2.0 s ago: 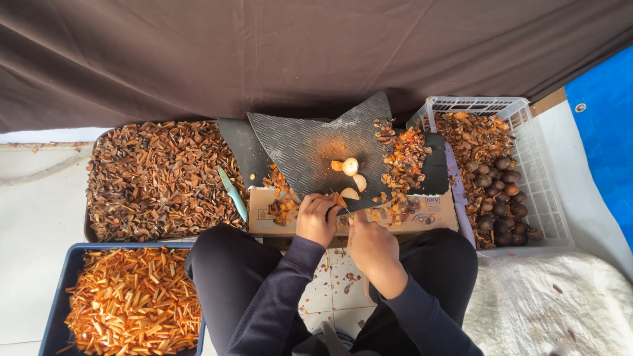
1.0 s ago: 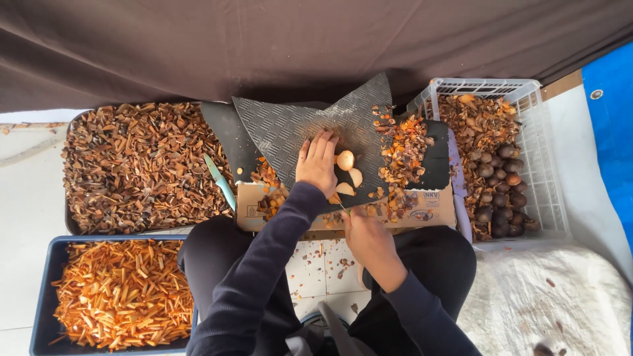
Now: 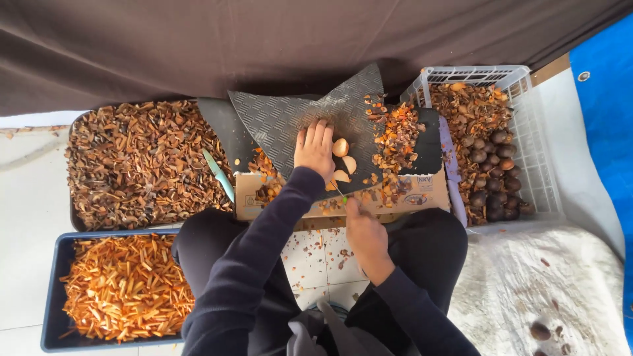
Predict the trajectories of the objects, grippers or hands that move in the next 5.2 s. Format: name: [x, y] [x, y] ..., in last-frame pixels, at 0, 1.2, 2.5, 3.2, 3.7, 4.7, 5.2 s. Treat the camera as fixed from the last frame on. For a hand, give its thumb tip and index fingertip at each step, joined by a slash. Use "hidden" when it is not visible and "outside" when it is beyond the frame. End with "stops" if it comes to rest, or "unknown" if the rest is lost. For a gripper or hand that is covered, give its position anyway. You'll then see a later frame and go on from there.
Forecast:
green-handled knife: [343, 198] [348, 213] [356, 214] [356, 216] [350, 212] [349, 207] [349, 206]
left hand: [326, 149]/[331, 129] [331, 196]/[325, 197] [324, 189]/[320, 185] [323, 184]/[324, 182] [324, 191]/[321, 187] [324, 186]/[321, 183] [319, 151]/[322, 132]
right hand: [350, 212]/[354, 208] [354, 225]/[358, 224] [363, 230]/[362, 228] [363, 231]/[361, 227] [356, 225]/[358, 223] [355, 221]/[358, 216] [353, 221]/[356, 217]

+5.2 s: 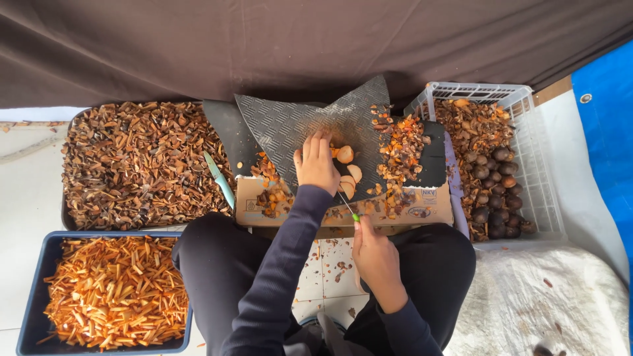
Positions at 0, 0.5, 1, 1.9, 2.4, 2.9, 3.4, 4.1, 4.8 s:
green-handled knife: [353, 214] [351, 210] [351, 206] [366, 196] [356, 205] [366, 195] [355, 199] [348, 199] [341, 198]
thin pale nut wedge: [347, 189] [347, 189] [347, 189] [347, 189] [347, 189] [329, 176] [333, 180] stops
left hand: [325, 156]/[329, 137] [328, 158]/[329, 134] [326, 146]/[328, 132] [336, 149]/[340, 127] [324, 177]/[323, 164] [340, 185]/[326, 167] [333, 188]/[335, 175] [334, 186]/[334, 175] [333, 185]/[332, 181]
right hand: [357, 229]/[360, 225] [354, 225]/[363, 223] [352, 221]/[363, 225] [369, 208]/[375, 206] [359, 218]/[362, 220] [370, 205]/[366, 208] [360, 213]/[355, 191] [357, 216]/[350, 190] [346, 213]/[342, 190]

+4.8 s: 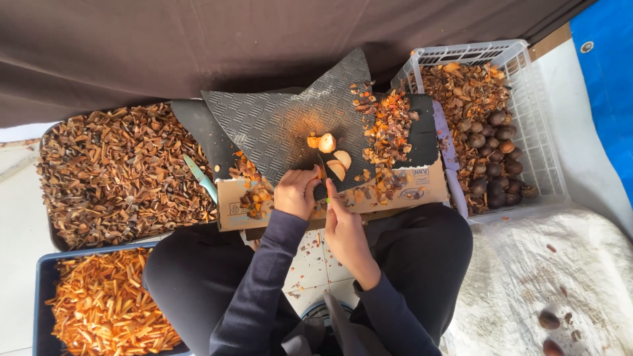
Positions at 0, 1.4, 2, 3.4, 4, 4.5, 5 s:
green-handled knife: [327, 193] [326, 194] [347, 192] [341, 191] [338, 184] [344, 189] [336, 192]
thin pale nut wedge: [319, 173] hidden [316, 179] [307, 180] [308, 178] [304, 178] [303, 176]
left hand: [319, 179]/[317, 175] [314, 138]/[311, 115] [317, 184]/[310, 170] [312, 178]/[306, 176] [312, 176]/[306, 175] stops
right hand: [334, 209]/[328, 184] [325, 202]/[335, 201] [346, 200]/[347, 200] [344, 204]/[347, 198] [337, 191]/[348, 195] [347, 195]/[356, 205] [339, 200]/[347, 201]

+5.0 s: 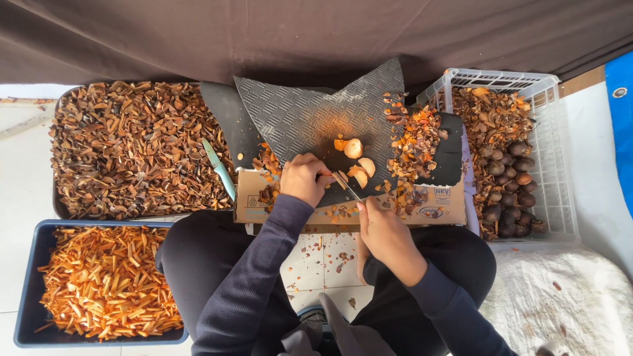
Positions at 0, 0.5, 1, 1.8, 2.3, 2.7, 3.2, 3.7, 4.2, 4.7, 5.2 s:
green-handled knife: [358, 199] [356, 196] [350, 195] [393, 193] [400, 192] [397, 185] [364, 168] [350, 170] [375, 175] [353, 211] [353, 211]
round pale peeled nut half: [353, 148] [353, 148] [353, 148] [353, 148] [317, 139] [321, 141] [325, 144] [331, 148] stops
small orange nut chunk: [339, 144] [339, 144] [339, 144] [339, 144] [339, 144] [340, 145] [338, 147] [313, 181] [333, 182] stops
pale nut wedge: [359, 175] [359, 175] [359, 175] [359, 175] [359, 175] [359, 175] [355, 176] [344, 180] [354, 180] [355, 188] [355, 188]
left hand: [329, 177]/[327, 176] [329, 178]/[327, 178] [327, 179]/[325, 177] [343, 167]/[343, 142] [326, 144]/[319, 127] [339, 149]/[338, 137] [342, 154]/[342, 147] [317, 190]/[312, 176] [334, 190]/[334, 178] [332, 187]/[332, 181] [332, 186]/[330, 184]
right hand: [361, 207]/[366, 210] [355, 204]/[364, 210] [349, 200]/[358, 209] [389, 201]/[392, 201] [397, 202]/[401, 208] [390, 197]/[398, 201] [356, 184]/[367, 186] [341, 186]/[349, 186] [357, 184]/[373, 193] [357, 226]/[362, 233] [355, 227]/[360, 219]

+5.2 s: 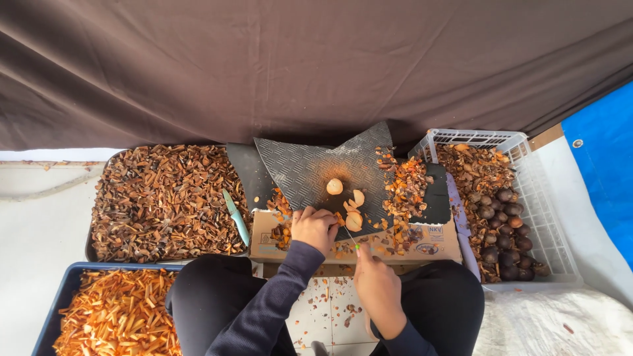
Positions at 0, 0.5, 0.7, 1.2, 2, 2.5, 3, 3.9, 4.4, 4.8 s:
green-handled knife: [355, 243] [351, 235] [352, 236] [350, 242] [347, 236] [364, 234] [393, 240] [378, 211] [391, 220] [396, 225]
left hand: [336, 223]/[335, 222] [335, 227]/[334, 225] [337, 229]/[335, 225] [332, 235]/[335, 224] [334, 241]/[333, 223] [334, 244]/[335, 221] [362, 235]/[362, 217] [359, 233]/[355, 234] [364, 239]/[364, 233] [348, 218]/[341, 205]
right hand: [358, 258]/[362, 251] [356, 238]/[356, 240] [353, 240]/[354, 246] [352, 250]/[355, 245] [347, 240]/[350, 257] [366, 242]/[364, 253] [392, 242]/[385, 257] [368, 223]/[378, 223] [377, 233]/[388, 232] [370, 232]/[381, 232]

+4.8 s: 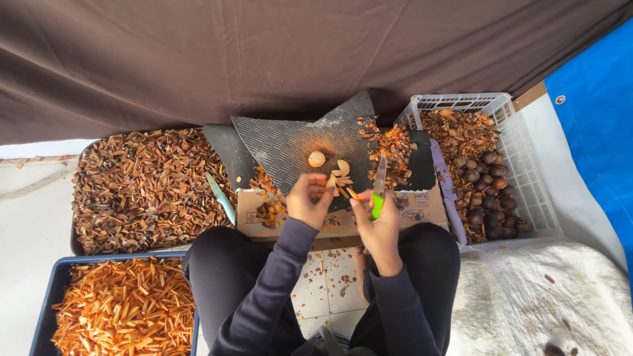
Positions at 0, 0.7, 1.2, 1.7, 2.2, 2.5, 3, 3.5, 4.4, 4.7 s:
green-handled knife: [379, 193] [374, 189] [359, 190] [346, 213] [339, 210] [337, 209] [336, 205] stops
left hand: [332, 190]/[323, 178] [341, 187]/[334, 178] [326, 191]/[320, 182] [319, 196]/[316, 187] stops
right hand: [353, 202]/[363, 201] [333, 199]/[358, 198] [336, 202]/[350, 204] [347, 220]/[346, 223] [340, 216]/[345, 221] [339, 214]/[344, 216] [338, 208]/[341, 217] [336, 208]/[339, 216] [336, 208]/[341, 224] [333, 203]/[336, 220]

